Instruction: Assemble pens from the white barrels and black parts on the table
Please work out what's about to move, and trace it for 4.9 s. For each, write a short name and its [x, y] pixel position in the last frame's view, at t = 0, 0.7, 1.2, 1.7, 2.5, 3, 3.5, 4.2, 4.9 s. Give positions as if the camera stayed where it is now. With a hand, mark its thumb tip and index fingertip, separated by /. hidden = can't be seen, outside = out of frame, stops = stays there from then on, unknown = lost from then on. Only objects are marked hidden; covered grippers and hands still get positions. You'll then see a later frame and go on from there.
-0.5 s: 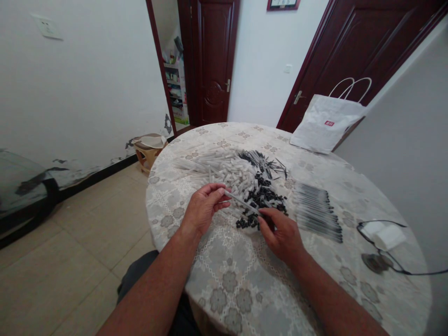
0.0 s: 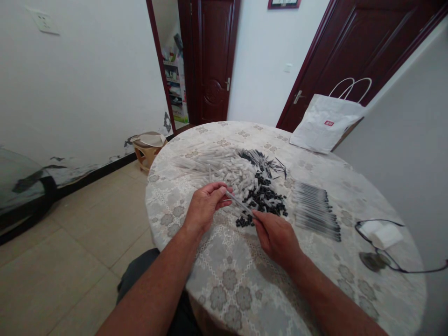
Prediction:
translucent white pen barrel: [239, 203] [252, 212] [315, 205] hidden hidden hidden hidden hidden hidden
left hand: [227, 188]/[227, 187] [253, 210]/[250, 207] [241, 202]/[239, 201] [225, 195]/[225, 193] [198, 193]/[201, 189] [205, 198]/[210, 194] [202, 196]/[207, 190] [193, 180]/[192, 184] [194, 175]/[192, 181]
right hand: [257, 223]/[250, 214] [257, 219]/[253, 217] [310, 203]/[307, 201] [310, 209]/[308, 205] [311, 205]/[307, 202] [286, 206]/[282, 204] [284, 206]/[279, 205] [285, 201]/[283, 198] [281, 185]/[278, 182]

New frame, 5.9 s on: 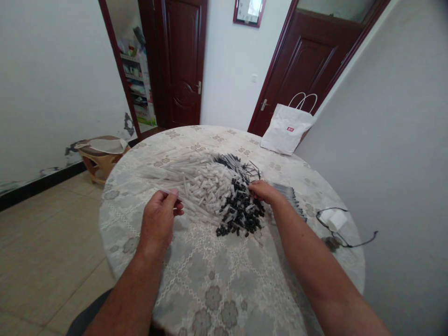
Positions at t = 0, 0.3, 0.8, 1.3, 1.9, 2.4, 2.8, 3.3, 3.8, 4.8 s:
translucent white pen barrel: [175, 193] [177, 194] [179, 194] [184, 193] [189, 191] [193, 200] [203, 203] [202, 199] [194, 196] [203, 199]
thin black pen refill: hidden hidden [249, 198] [258, 213] [260, 201] [282, 192] [244, 216] [245, 213] [248, 205] [240, 212]
left hand: [178, 191]/[177, 199] [181, 191]/[180, 199] [183, 192]/[182, 200] [188, 193]/[186, 200] [192, 193]/[190, 200] [193, 192]/[191, 198] [207, 198]/[201, 201] [212, 203]/[208, 197] [198, 200]/[194, 189] [195, 193]/[196, 197]
right hand: [249, 190]/[250, 194] [251, 193]/[253, 198] [254, 205]/[258, 213] [262, 214]/[259, 216] [263, 209]/[263, 215] [280, 195]/[278, 200] [246, 221]/[242, 221] [248, 220]/[243, 214] [252, 211]/[248, 203] [248, 216]/[242, 214]

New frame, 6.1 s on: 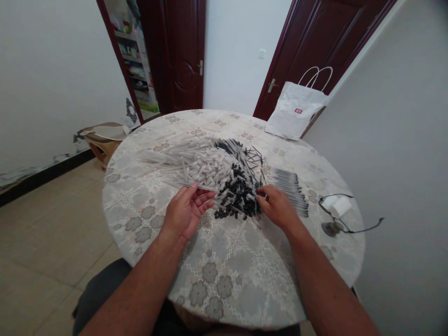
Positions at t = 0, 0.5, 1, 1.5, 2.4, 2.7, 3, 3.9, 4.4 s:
translucent white pen barrel: [201, 188] [201, 188] [202, 190] [203, 190] [212, 194] [212, 194] [213, 193] [216, 196] [218, 196]
left hand: [200, 185]/[198, 188] [205, 186]/[201, 190] [206, 186]/[203, 190] [207, 187]/[203, 191] [217, 192]/[213, 194] [216, 191]/[212, 194] [217, 192]/[214, 194] [220, 194]/[215, 196] [223, 196]/[217, 198]
right hand: [258, 196]/[256, 194] [252, 202]/[247, 197] [239, 217]/[236, 218] [235, 216]/[236, 217] [230, 205]/[230, 202] [230, 204]/[230, 200] [231, 204]/[233, 201] [237, 204]/[234, 202] [239, 202]/[235, 209]

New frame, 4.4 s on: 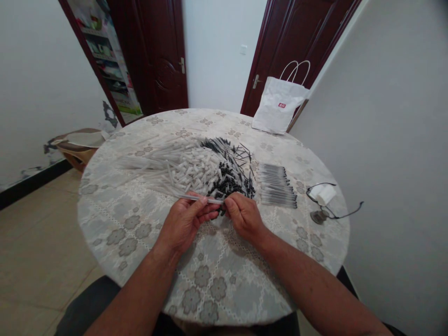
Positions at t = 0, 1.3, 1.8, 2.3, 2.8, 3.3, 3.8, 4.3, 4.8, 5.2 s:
translucent white pen barrel: [206, 199] [205, 201] [205, 201] [224, 184] [234, 178] [231, 178] [214, 191] stops
left hand: [209, 198]/[205, 200] [208, 199]/[206, 201] [209, 199]/[208, 203] [201, 191]/[198, 193] [205, 192]/[208, 188] [199, 189]/[203, 187] [189, 182]/[188, 178] [186, 182]/[186, 179] [192, 185]/[194, 178] [194, 187]/[192, 183]
right hand: [227, 202]/[225, 210] [225, 208]/[224, 211] [226, 202]/[226, 219] [236, 193]/[236, 193] [243, 187]/[244, 186] [241, 190]/[240, 187] [234, 200]/[231, 196] stops

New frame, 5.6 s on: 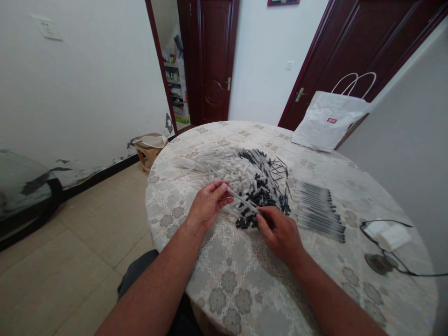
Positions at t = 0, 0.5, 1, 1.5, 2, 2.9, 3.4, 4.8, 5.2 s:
translucent white pen barrel: [243, 200] [240, 201] [243, 201] [283, 216] [318, 209] hidden hidden hidden hidden
left hand: [228, 185]/[227, 183] [228, 184]/[227, 184] [231, 186]/[230, 186] [252, 211]/[251, 211] [230, 197]/[229, 193] [220, 206]/[225, 200] [210, 202]/[223, 197] [213, 180]/[212, 181] [220, 184]/[217, 182]
right hand: [258, 217]/[255, 213] [252, 220]/[250, 220] [254, 214]/[253, 219] [286, 219]/[284, 219] [318, 209]/[315, 208] [273, 210]/[270, 210] [274, 211]/[271, 209] [279, 207]/[276, 206] [284, 207]/[281, 205]

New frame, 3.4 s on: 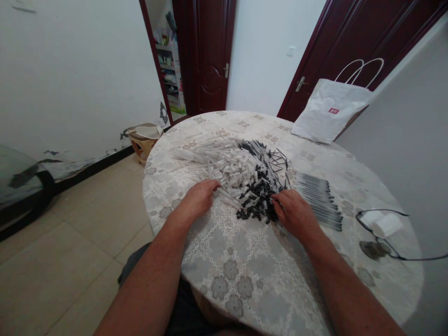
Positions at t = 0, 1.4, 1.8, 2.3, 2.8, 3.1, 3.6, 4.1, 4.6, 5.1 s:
translucent white pen barrel: hidden [211, 173] [218, 178] [218, 176] [217, 172] [216, 172] [225, 181] [228, 182] [233, 187] [234, 188]
thin black pen refill: hidden hidden [288, 181] [291, 186] [287, 187] [287, 185] [275, 190] [252, 204] [253, 202] [258, 196]
left hand: [210, 194]/[223, 188] [213, 171]/[212, 172] [221, 175]/[218, 173] [222, 175]/[216, 168] [221, 174]/[217, 171] [220, 175]/[218, 172] [226, 176]/[229, 174] [234, 181]/[228, 183] [238, 184]/[232, 186] [240, 187]/[233, 188]
right hand: [274, 202]/[271, 200] [280, 198]/[277, 197] [285, 198]/[282, 196] [300, 196]/[297, 194] [287, 201]/[288, 201] [288, 200]/[286, 198] [277, 200]/[273, 193] [258, 216]/[252, 209] [261, 213]/[254, 208] [268, 201]/[265, 194]

